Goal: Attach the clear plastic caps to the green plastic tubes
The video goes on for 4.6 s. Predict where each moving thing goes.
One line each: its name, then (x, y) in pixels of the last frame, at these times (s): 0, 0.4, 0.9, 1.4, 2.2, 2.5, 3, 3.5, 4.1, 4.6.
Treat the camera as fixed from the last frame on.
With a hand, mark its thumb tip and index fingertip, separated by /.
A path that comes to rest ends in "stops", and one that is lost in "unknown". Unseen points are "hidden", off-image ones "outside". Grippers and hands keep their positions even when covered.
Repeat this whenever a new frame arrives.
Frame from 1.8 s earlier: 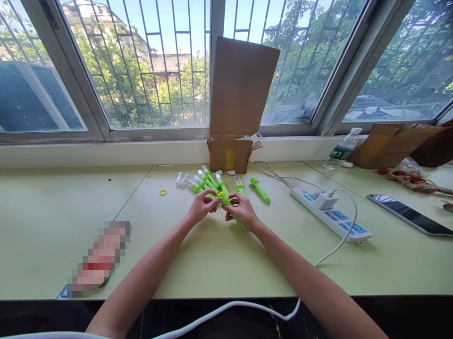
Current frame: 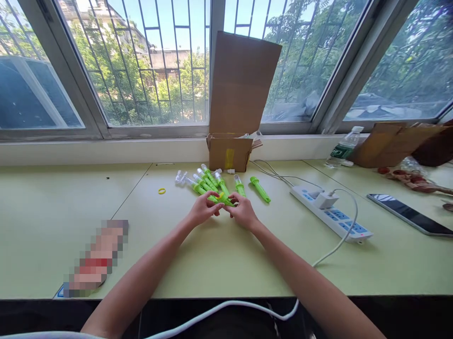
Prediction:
green plastic tube: (229, 203) (230, 203) (231, 204) (232, 207) (234, 212) (234, 211) (235, 213) (235, 212) (235, 204) (231, 204)
yellow plastic ring: (222, 195) (221, 194) (223, 194) (224, 193) (225, 194) (225, 193) (225, 194) (224, 193) (227, 184) (221, 190)
right hand: (223, 205)/(228, 202) (222, 205)/(229, 200) (223, 204)/(230, 201) (224, 203)/(232, 201) (226, 203)/(232, 202) (226, 203)/(232, 201) (227, 202)/(231, 201) (227, 201)/(228, 203) (233, 192)/(229, 199) (224, 201)/(226, 205)

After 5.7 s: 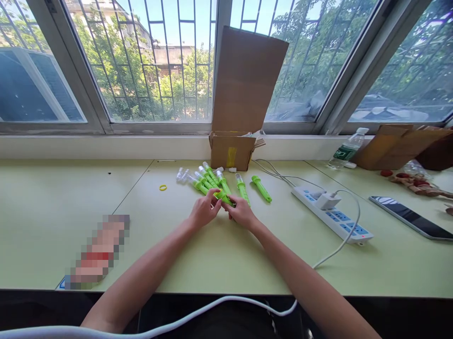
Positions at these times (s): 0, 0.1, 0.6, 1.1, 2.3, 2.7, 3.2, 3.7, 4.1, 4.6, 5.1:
left hand: (222, 202)/(221, 193) (222, 202)/(220, 193) (222, 202)/(218, 193) (222, 201)/(218, 195) (213, 199)/(212, 200) (212, 200)/(211, 203) (211, 201)/(210, 203) (209, 202)/(208, 203) (210, 204)/(209, 205) (213, 202)/(212, 203) (215, 200)/(213, 199)

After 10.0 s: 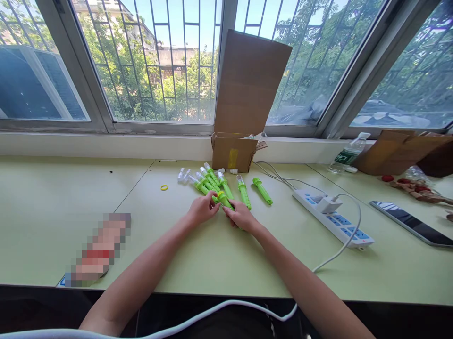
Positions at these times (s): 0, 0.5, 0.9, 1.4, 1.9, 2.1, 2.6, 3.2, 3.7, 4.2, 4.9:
right hand: (223, 209)/(224, 210) (223, 209)/(223, 210) (223, 208)/(224, 210) (224, 208)/(225, 210) (223, 208)/(223, 210) (223, 209)/(222, 210) (223, 211)/(220, 205) (225, 213)/(223, 195) stops

